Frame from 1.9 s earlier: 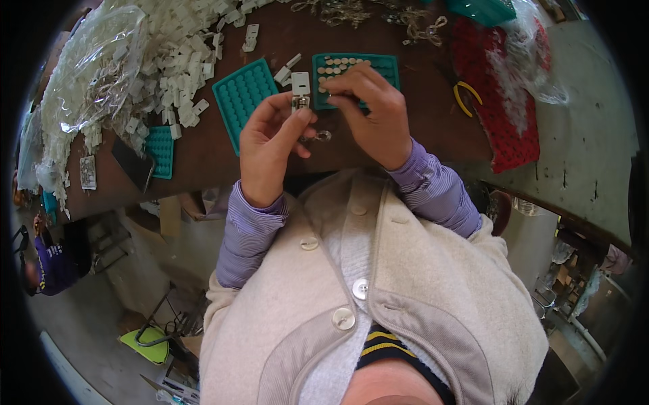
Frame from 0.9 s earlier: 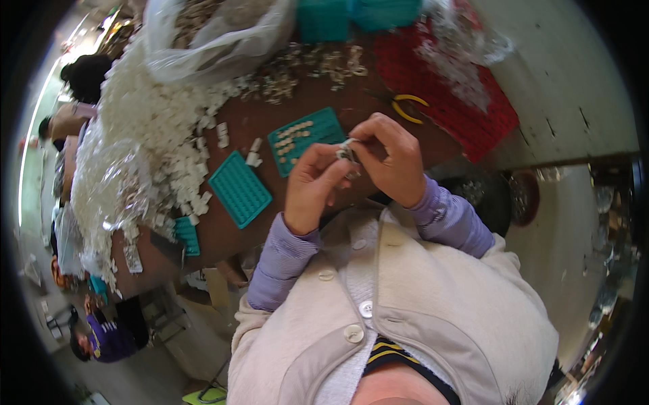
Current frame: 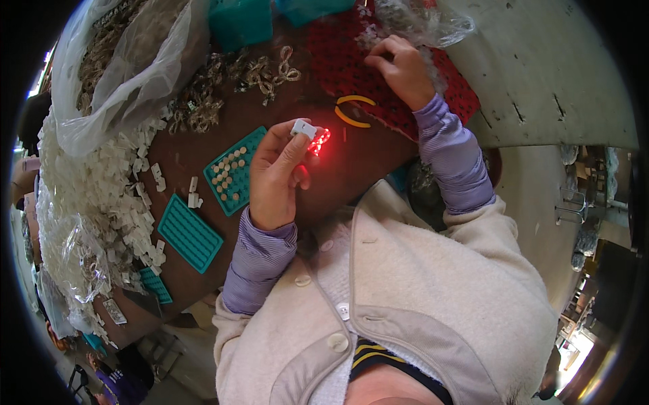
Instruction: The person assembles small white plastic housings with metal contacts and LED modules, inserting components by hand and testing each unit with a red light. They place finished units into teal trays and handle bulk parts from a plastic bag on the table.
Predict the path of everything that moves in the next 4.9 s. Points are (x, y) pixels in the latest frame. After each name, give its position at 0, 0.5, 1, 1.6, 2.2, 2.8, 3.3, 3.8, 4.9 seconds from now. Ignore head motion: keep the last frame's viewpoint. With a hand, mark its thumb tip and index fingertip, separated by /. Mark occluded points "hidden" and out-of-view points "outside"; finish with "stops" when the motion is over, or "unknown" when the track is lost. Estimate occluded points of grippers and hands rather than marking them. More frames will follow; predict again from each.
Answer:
white plastic housing with LED string: (303, 130) (340, 138) (294, 162) (323, 169) (326, 177) (338, 183) (258, 162) (241, 188) hidden
coiled LED string with contacts: hidden hidden hidden hidden hidden hidden (283, 67) (262, 141) (265, 222)
left hand: (298, 135)/(303, 122) (339, 150)/(336, 127) (280, 166)/(301, 150) (303, 167)/(322, 166) (308, 173)/(325, 172) (328, 175)/(336, 177) (245, 159)/(267, 147) (256, 161)/(258, 158) (193, 197)/(184, 192)
right hand: (366, 59)/(374, 56) (350, 114)/(345, 116) (333, 143)/(340, 140) (338, 162)/(346, 158) (341, 168)/(350, 167) (347, 182)/(356, 176) (351, 66)/(346, 54) (273, 140)/(268, 132) (257, 207)/(257, 207)

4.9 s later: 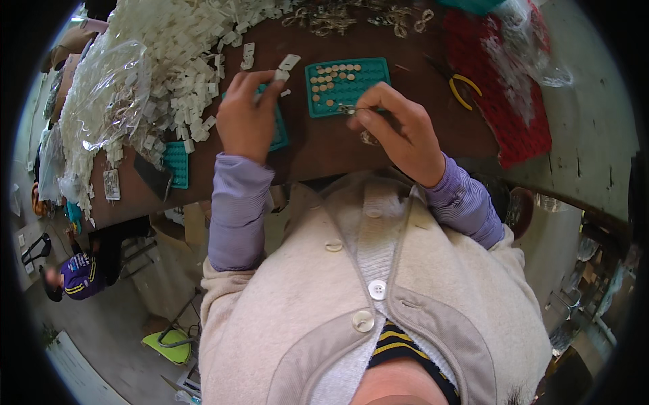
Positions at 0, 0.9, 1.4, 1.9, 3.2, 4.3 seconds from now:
white plastic housing with LED string: hidden (292, 137) (296, 142) (263, 143) (307, 143) (304, 136)
white plastic housing: (286, 68) (331, 114) (323, 119) (284, 105) (341, 109) (335, 106)
coiled LED string with contacts: (365, 132) (348, 164) (350, 134) (303, 135) (349, 144) (339, 148)
left hand: (282, 85)/(273, 77) (333, 136)/(321, 122) (321, 124)/(327, 121) (283, 119)/(288, 109) (345, 134)/(337, 111) (341, 126)/(335, 112)
right hand: (359, 116)/(359, 116) (350, 140)/(350, 137) (358, 137)/(363, 135) (335, 107)/(338, 97) (359, 120)/(353, 107) (349, 121)/(348, 110)

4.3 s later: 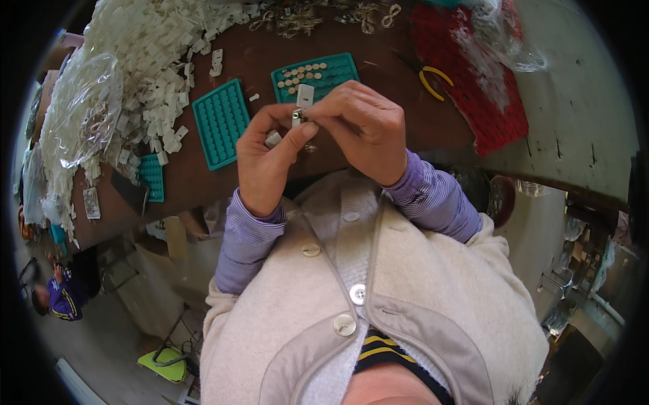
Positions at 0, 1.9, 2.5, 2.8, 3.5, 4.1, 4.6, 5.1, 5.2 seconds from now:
white plastic housing with LED string: (273, 139) (374, 122) (370, 108) (362, 127) hidden hidden hidden hidden hidden
white plastic housing: (302, 105) (397, 95) (409, 102) (401, 119) (382, 115) (331, 89) (338, 118) (309, 125) (316, 134)
coiled LED string with contacts: (308, 148) (413, 117) (413, 128) (406, 143) (377, 146) (326, 111) (325, 149) hidden hidden
coiled LED string with contacts: hidden hidden hidden hidden hidden hidden (408, 56) (359, 108) (361, 120)
left hand: (309, 126)/(303, 112) (392, 94)/(401, 85) (406, 110)/(407, 89) (397, 127)/(397, 109) (368, 111)/(379, 104) (315, 65)/(336, 69) (356, 78)/(366, 75) (348, 114)/(353, 98) (352, 123)/(361, 107)
right hand: (317, 120)/(314, 108) (464, 71)/(467, 68) (430, 98)/(430, 89) (413, 114)/(413, 104) (398, 115)/(408, 114) (386, 12)/(395, 1) (422, 56)/(425, 52) (384, 114)/(387, 106) (374, 121)/(377, 113)

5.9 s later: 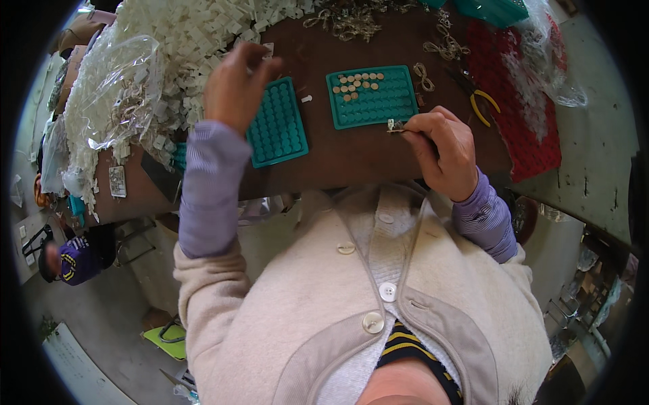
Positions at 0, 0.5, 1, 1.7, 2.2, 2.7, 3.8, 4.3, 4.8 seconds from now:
white plastic housing: (329, 131) (300, 119) (302, 148) (326, 163) (326, 156) (315, 147) (347, 143) (333, 140) hidden
white plastic housing: (267, 52) (341, 93) (351, 119) (361, 133) (352, 125) (346, 107) (390, 117) (348, 92) (366, 95)
coiled LED string with contacts: (398, 127) (356, 113) (358, 138) (379, 143) (376, 141) (361, 150) (388, 151) (361, 144) hidden
left hand: (286, 68)/(272, 59) (343, 114)/(333, 90) (346, 139)/(335, 119) (367, 146)/(354, 135) (359, 138)/(357, 125) (345, 129)/(346, 119) (387, 137)/(384, 119) (342, 104)/(352, 98) (354, 106)/(358, 98)
right hand: (402, 132)/(410, 128) (372, 125)/(376, 121) (369, 143)/(372, 141) (388, 151)/(397, 152) (383, 146)/(395, 144) (366, 141)/(363, 124) (401, 134)/(402, 128) (390, 79)/(385, 71) (375, 115)/(390, 110)

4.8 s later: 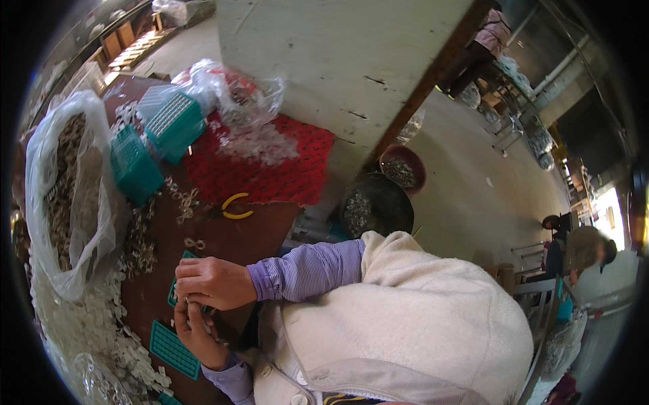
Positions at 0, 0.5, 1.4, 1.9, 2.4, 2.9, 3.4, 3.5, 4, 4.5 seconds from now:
white plastic housing: hidden hidden (240, 292) (214, 268) (228, 289) (211, 305) hidden hidden hidden hidden
white plastic housing: (181, 296) (186, 289) (230, 260) (224, 241) (228, 258) (217, 280) (201, 313) (198, 308) (202, 317) hidden
coiled LED string with contacts: hidden hidden hidden (237, 239) (248, 263) (243, 297) (210, 331) hidden hidden hidden
coiled LED string with contacts: (194, 244) (194, 244) (194, 244) (194, 244) (194, 244) (194, 244) (204, 241) (204, 243) (207, 286) (206, 290)
left hand: (187, 304)/(187, 294) (192, 300)/(195, 295) (228, 263)/(233, 263) (226, 246)/(220, 234) (230, 263)/(229, 251) (217, 286)/(222, 280) (175, 303)/(187, 295) (198, 290)/(194, 280) (208, 291)/(200, 285) (129, 308)/(121, 305)
right hand: (194, 302)/(191, 295) (207, 300)/(200, 297) (240, 267)/(244, 259) (258, 176)/(259, 173) (240, 247)/(239, 243) (226, 278)/(224, 273) (209, 233)/(205, 230) (214, 235)/(210, 232) (217, 276)/(213, 273) (219, 283)/(214, 285)

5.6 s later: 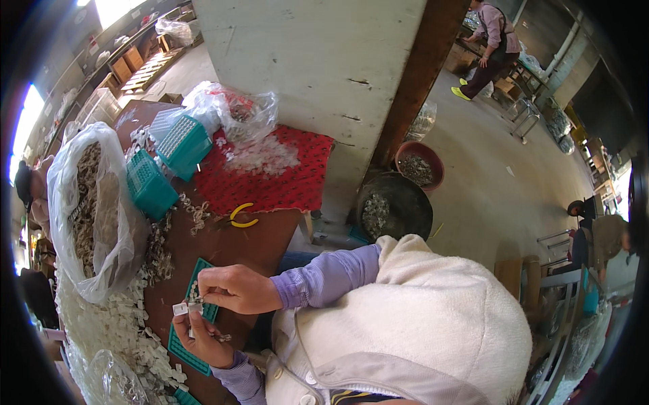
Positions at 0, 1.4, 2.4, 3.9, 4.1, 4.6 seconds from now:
white plastic housing: (187, 308) (204, 307) (185, 309) (198, 309) (203, 302) (216, 305)
coiled LED string with contacts: (199, 300) (229, 302) (207, 317) (226, 324) (228, 320) (236, 323)
left hand: (190, 310)/(190, 309) (205, 312)/(210, 309) (188, 320)/(188, 308) (211, 315)/(206, 308) (214, 308)/(211, 302) (216, 313)/(217, 302)
right hand: (207, 300)/(211, 297) (224, 304)/(223, 302) (194, 289)/(188, 289) (205, 309)/(199, 307) (210, 303)/(204, 300) (215, 292)/(210, 288)

